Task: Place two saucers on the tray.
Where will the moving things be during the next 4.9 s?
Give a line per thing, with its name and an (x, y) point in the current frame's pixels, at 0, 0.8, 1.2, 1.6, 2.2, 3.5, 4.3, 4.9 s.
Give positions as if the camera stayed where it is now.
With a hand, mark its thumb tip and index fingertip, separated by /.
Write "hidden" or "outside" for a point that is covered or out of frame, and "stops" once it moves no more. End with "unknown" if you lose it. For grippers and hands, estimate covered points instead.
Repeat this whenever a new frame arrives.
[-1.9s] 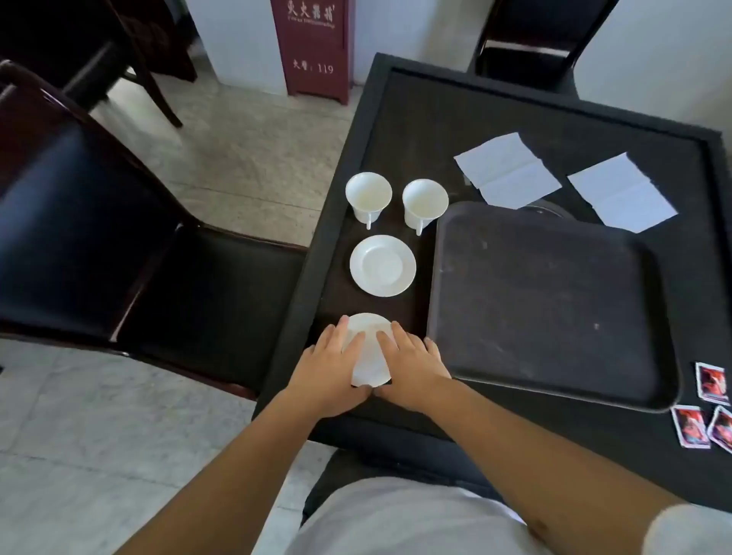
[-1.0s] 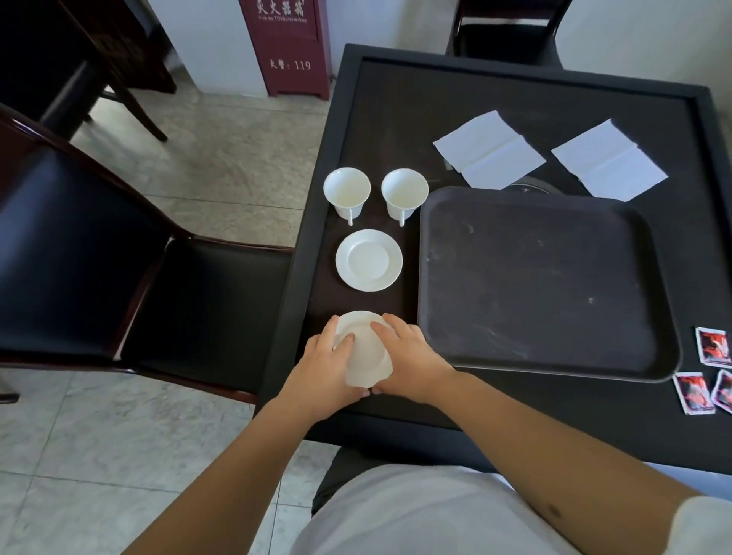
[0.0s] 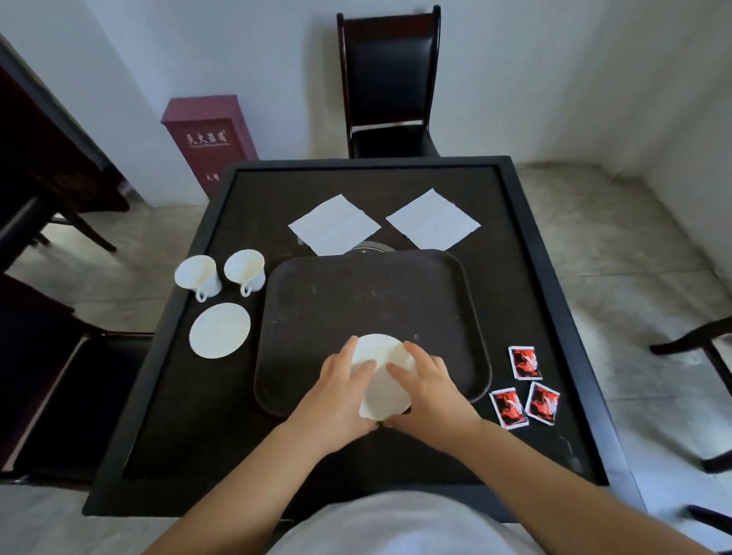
white saucer: (381, 375) (420, 311) (418, 291) stops
left hand: (377, 418)/(377, 361) (420, 342)/(417, 301) (418, 315)/(411, 284) (414, 312)/(408, 287) (412, 311)/(407, 287) (310, 403)/(288, 358) (194, 384)/(189, 345) (206, 356)/(208, 320)
right hand: (382, 415)/(383, 358) (423, 337)/(424, 299) (421, 313)/(424, 288) (419, 310)/(424, 284) (420, 317)/(429, 287) (335, 405)/(340, 350) (204, 380)/(224, 336) (210, 359)/(232, 311)

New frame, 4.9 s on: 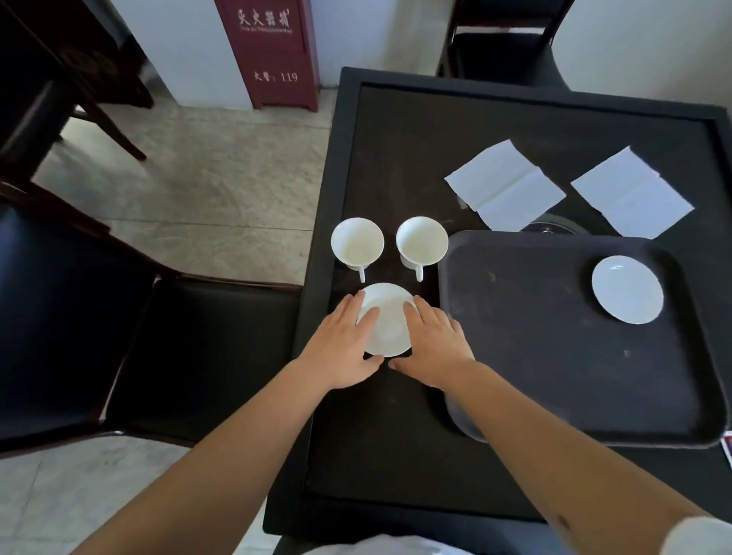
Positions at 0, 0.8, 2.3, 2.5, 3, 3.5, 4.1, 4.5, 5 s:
white saucer: (384, 319) (383, 322) (561, 346) (549, 323) (520, 288) (510, 285) stops
left hand: (380, 355)/(375, 307) (378, 357)/(368, 315) (566, 388)/(543, 328) (555, 363)/(536, 310) (523, 317)/(507, 280) (508, 315)/(498, 277) (526, 331)/(504, 278) (560, 392)/(530, 325) (582, 433)/(550, 356)
right hand: (388, 361)/(406, 299) (386, 361)/(401, 301) (577, 392)/(575, 330) (564, 365)/(559, 313) (533, 319)/(524, 281) (522, 315)/(517, 278) (541, 340)/(551, 281) (565, 403)/(586, 329) (586, 447)/(599, 363)

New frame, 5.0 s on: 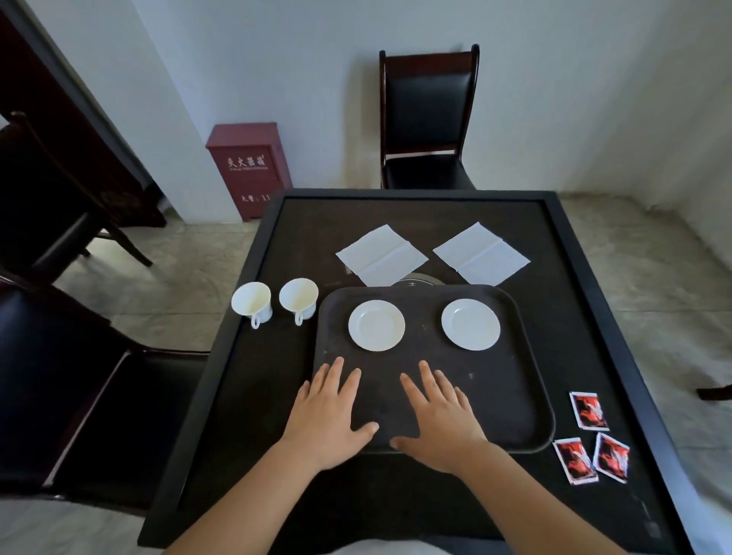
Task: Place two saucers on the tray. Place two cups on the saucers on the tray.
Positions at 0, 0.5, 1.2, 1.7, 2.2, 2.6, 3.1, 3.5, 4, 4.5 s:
white cup: (252, 302) (252, 302) (252, 302) (253, 299) (252, 303) (237, 325) (253, 360) (295, 370) (378, 377) (468, 359)
left hand: (376, 419)/(357, 361) (327, 425)/(302, 373) (232, 350)/(221, 312) (246, 319)/(238, 283) (243, 321)/(244, 290) (228, 349)/(226, 303) (243, 389)/(237, 329) (284, 401)/(289, 349) (369, 404)/(373, 349) (469, 383)/(462, 334)
right hand: (389, 436)/(401, 368) (336, 430)/(338, 365) (242, 359)/(260, 317) (250, 318)/(260, 282) (247, 320)/(263, 287) (226, 346)/(235, 311) (238, 391)/(254, 343) (286, 403)/(307, 346) (371, 407)/(396, 354) (467, 380)/(482, 333)

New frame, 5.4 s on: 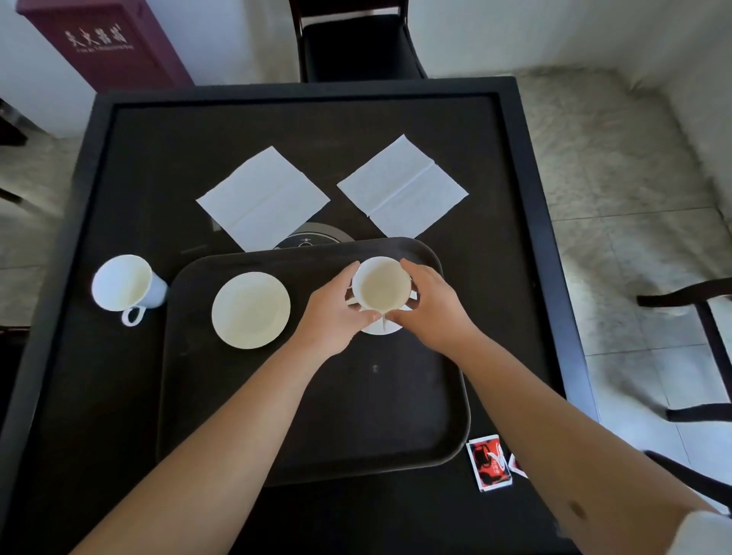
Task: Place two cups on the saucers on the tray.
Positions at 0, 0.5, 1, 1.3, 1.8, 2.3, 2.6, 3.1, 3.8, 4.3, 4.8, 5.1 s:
white cup: (127, 285) (127, 285) (127, 285) (127, 285) (127, 285) (127, 285) (127, 285) (123, 284) (126, 282) (89, 344) (136, 405) (186, 391)
left hand: (379, 314)/(366, 266) (383, 318)/(362, 266) (363, 383)/(346, 319) (345, 469)/(317, 378) (243, 505)/(211, 412) (90, 471)/(72, 394) (37, 399)/(43, 343) (98, 308)/(92, 256) (117, 313)/(110, 249) (74, 389)/(77, 304) (118, 454)/(116, 358) (176, 434)/(167, 343)
right hand: (382, 311)/(401, 260) (385, 316)/(403, 262) (383, 400)/(415, 317) (358, 467)/(396, 361) (270, 498)/(296, 394) (133, 466)/(151, 390) (90, 404)/(121, 356) (115, 308)/(135, 273) (95, 316)/(117, 261) (64, 389)/(66, 317) (108, 466)/(145, 366) (165, 447)/(189, 355)

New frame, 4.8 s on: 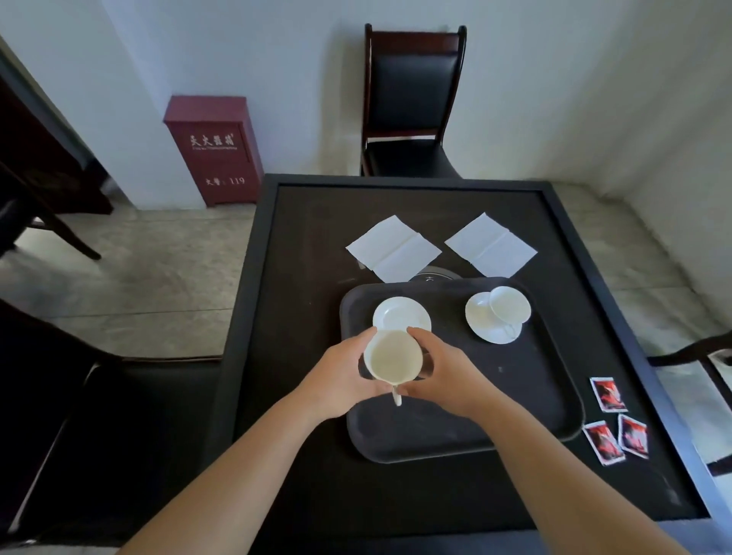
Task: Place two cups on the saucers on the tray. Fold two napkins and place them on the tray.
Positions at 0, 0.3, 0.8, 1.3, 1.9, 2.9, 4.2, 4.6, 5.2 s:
white cup: (392, 357) (417, 352) (414, 324) (407, 312) stops
left hand: (394, 383)/(380, 324) (423, 376)/(398, 321) (418, 345)/(396, 299) (408, 330)/(396, 291) (406, 331)/(391, 291) (440, 360)/(411, 315) (401, 257)/(381, 244) (385, 267)/(375, 245) (362, 246)/(356, 226)
right hand: (393, 390)/(402, 329) (422, 381)/(423, 326) (420, 342)/(421, 300) (413, 328)/(409, 293) (411, 329)/(415, 290) (449, 369)/(460, 318) (418, 264)/(419, 240) (402, 253)/(400, 235) (409, 237)/(413, 226)

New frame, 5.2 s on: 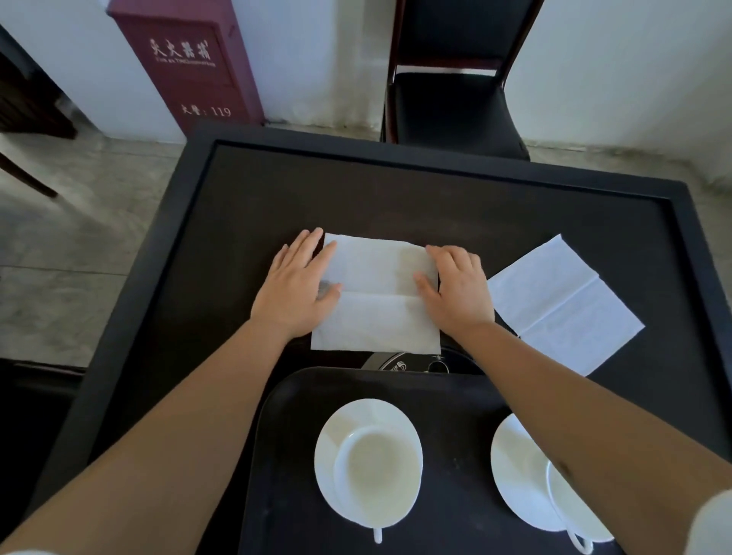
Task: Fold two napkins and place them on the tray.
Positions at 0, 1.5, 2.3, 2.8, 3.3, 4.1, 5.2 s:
white paper napkin: (376, 293) (378, 325) (378, 332) (397, 335) (461, 540) outside outside
left hand: (333, 281)/(329, 239) (325, 306)/(338, 308) (330, 309)/(337, 306) (337, 332)/(340, 334) (347, 524)/(365, 513) outside outside
right hand: (419, 274)/(431, 250) (432, 325)/(422, 325) (423, 323)/(423, 306) (449, 330)/(460, 337) (565, 510)/(543, 494) outside outside

